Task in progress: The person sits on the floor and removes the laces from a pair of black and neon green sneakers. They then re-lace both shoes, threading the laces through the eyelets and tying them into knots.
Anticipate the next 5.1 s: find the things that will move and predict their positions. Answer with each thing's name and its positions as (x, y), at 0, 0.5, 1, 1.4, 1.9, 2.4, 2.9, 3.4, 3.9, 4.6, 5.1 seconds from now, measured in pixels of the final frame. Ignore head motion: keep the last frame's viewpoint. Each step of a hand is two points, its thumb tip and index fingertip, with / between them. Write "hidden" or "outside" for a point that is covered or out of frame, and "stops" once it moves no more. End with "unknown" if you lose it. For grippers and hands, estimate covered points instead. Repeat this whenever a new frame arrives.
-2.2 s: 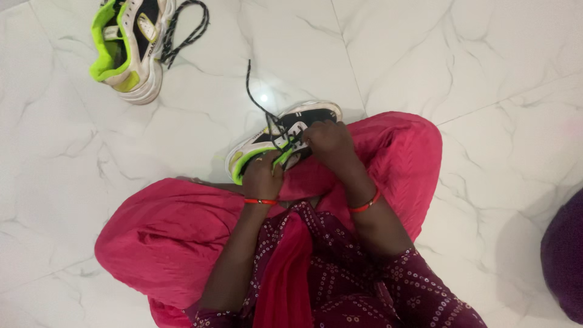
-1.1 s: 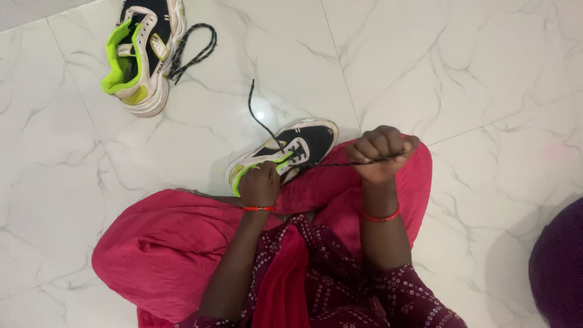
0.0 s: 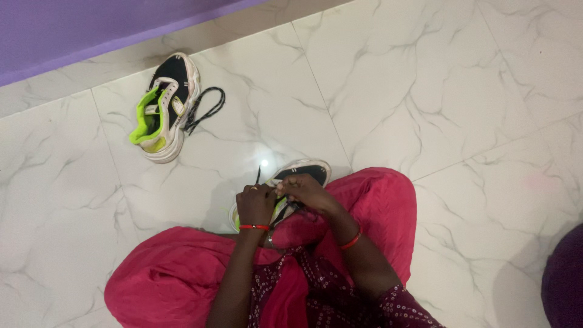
black speckled shoelace: (278, 190) (284, 189) (276, 190) (273, 188) (273, 186) (272, 184) (273, 182) (269, 185) (273, 184) (262, 180) (277, 181)
left hand: (274, 191)/(268, 193) (272, 194)/(268, 192) (278, 201)/(275, 205) (277, 202)/(270, 202) (270, 189)/(269, 187) (270, 189)/(268, 188) (272, 183)/(270, 187) (258, 181)/(262, 184) (268, 189)/(270, 184) (233, 184)/(222, 178) (268, 194)/(266, 193)
right hand: (280, 184)/(280, 192) (302, 162)/(301, 156) (290, 179)/(289, 170) (284, 182)/(281, 175) (282, 191)/(282, 188) (280, 192)/(285, 192) (276, 190)/(280, 191) (274, 191)/(273, 185) (288, 171)/(281, 172) (301, 152)/(296, 161) (299, 157)/(294, 164)

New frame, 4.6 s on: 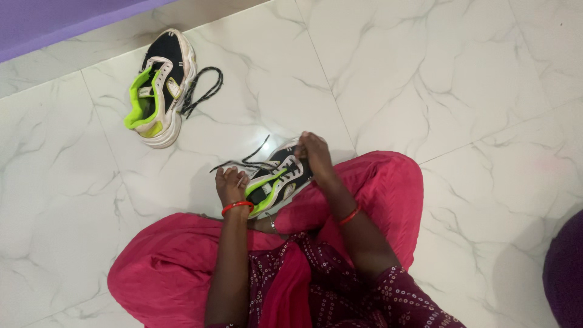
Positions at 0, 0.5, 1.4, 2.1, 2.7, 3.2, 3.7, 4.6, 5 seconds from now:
black and neon green sneaker: (278, 178) (279, 177) (277, 175) (278, 173) (281, 162) (280, 165) (280, 164) (282, 164) (277, 165)
black speckled shoelace: (264, 166) (279, 166) (273, 165) (275, 157) (286, 143) (282, 146) (281, 145) (282, 153) (279, 157)
left hand: (234, 170)/(223, 164) (270, 180)/(268, 179) (268, 183)/(268, 185) (283, 199)/(276, 187) (263, 179)/(268, 184) (279, 182)/(283, 181) (278, 181)/(283, 182) (265, 190)/(270, 191) (254, 175)/(254, 169)
right hand: (304, 136)/(299, 145) (301, 141)/(296, 149) (279, 169)/(274, 156) (279, 176)/(277, 170) (280, 171)/(280, 165) (280, 171)/(280, 167) (279, 173)/(280, 173) (281, 171)/(278, 165) (295, 163)/(293, 162)

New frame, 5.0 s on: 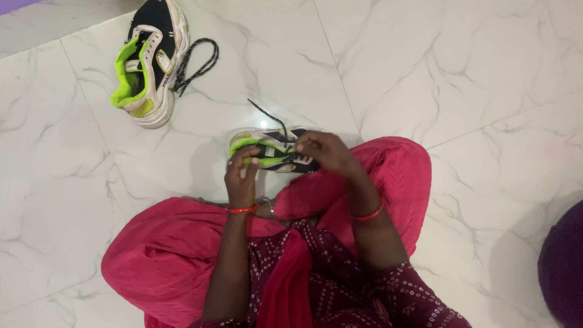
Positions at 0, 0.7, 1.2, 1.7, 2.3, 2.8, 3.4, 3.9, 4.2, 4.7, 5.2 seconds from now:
black and neon green sneaker: (281, 150) (284, 148) (272, 141) (267, 136) (266, 134) (267, 133) (269, 135) (269, 139) (269, 139) (267, 133) (273, 150)
black speckled shoelace: (287, 146) (284, 145) (265, 132) (265, 132) (265, 132) (265, 132) (265, 132) (266, 138) (268, 138) (263, 128) (272, 154)
left hand: (256, 161)/(256, 154) (260, 163)/(245, 147) (267, 156)/(249, 132) (261, 151)/(229, 136) (266, 156)/(240, 139) (267, 158)/(249, 135) (260, 160)/(248, 137) (250, 145)/(254, 142) (245, 146)/(248, 143) (247, 146)/(253, 148) (288, 175)/(290, 177)
right hand: (300, 149)/(298, 148) (291, 158)/(293, 154) (270, 162)/(286, 140) (283, 148)/(294, 126) (278, 153)/(273, 142) (277, 151)/(278, 145) (273, 147)/(282, 125) (298, 142)/(302, 140) (311, 134)/(321, 138) (287, 159)/(296, 144) (303, 138)/(306, 133)

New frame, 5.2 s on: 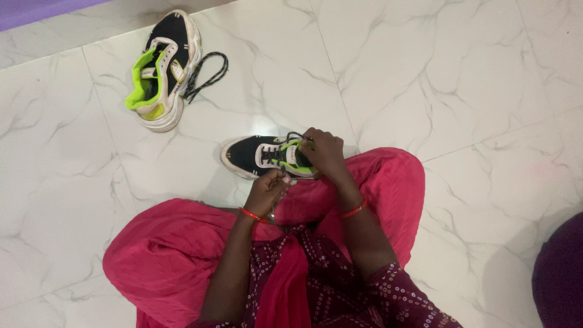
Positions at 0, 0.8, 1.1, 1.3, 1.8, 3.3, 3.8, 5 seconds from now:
left hand: (287, 181)/(289, 183) (262, 160)/(277, 160) (253, 163)/(258, 153) (265, 157)/(267, 137) (269, 157)/(272, 151) (273, 161)/(278, 165) (275, 159)/(277, 163) (278, 163)/(276, 157)
right hand: (303, 145)/(306, 141) (283, 184)/(285, 167) (296, 166)/(293, 172) (300, 166)/(302, 181) (283, 166)/(276, 173) (281, 166)/(273, 145) (298, 141)/(297, 147) (289, 144)/(293, 141)

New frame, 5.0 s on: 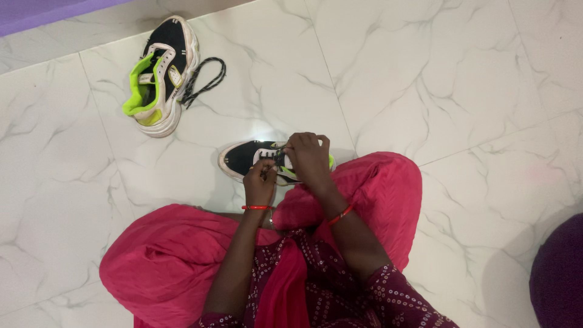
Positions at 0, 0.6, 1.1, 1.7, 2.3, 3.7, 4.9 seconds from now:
right hand: (286, 149)/(290, 146) (296, 147)/(304, 147) (283, 148)/(278, 153) (277, 156)/(270, 150) (275, 153)/(280, 151) (278, 162)/(272, 158) (272, 163)/(268, 158)

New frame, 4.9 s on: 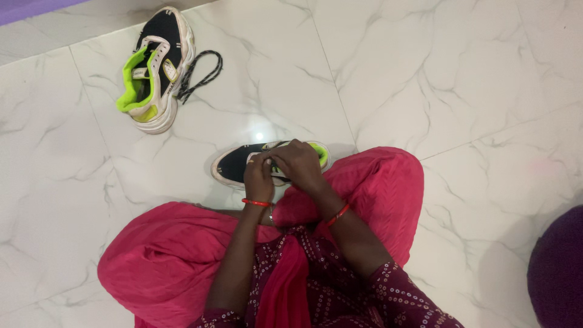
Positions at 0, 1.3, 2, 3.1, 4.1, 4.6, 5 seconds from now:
black and neon green sneaker: (270, 163) (273, 165) (273, 167) (312, 87) (278, 91) (293, 125) (290, 86)
black and neon green sneaker: (157, 70) (157, 70) (157, 70) (157, 70) (154, 62) (193, 108) (218, 134)
black speckled shoelace: hidden (276, 152) (324, 110) stops
black speckled shoelace: (200, 76) (200, 76) (200, 76) (200, 76) (190, 83) (233, 120) (259, 155)
left hand: (267, 161)/(270, 155) (263, 167)/(265, 159) (251, 162)/(240, 152) (224, 128)/(220, 93) (165, 97)/(159, 91) (222, 142)/(219, 141) (241, 171)/(238, 167)
right hand: (273, 158)/(268, 153) (290, 154)/(294, 155) (299, 152)/(304, 142) (281, 145)/(291, 117) (280, 141)/(291, 121) (276, 174)/(281, 156) (301, 123)/(295, 111)

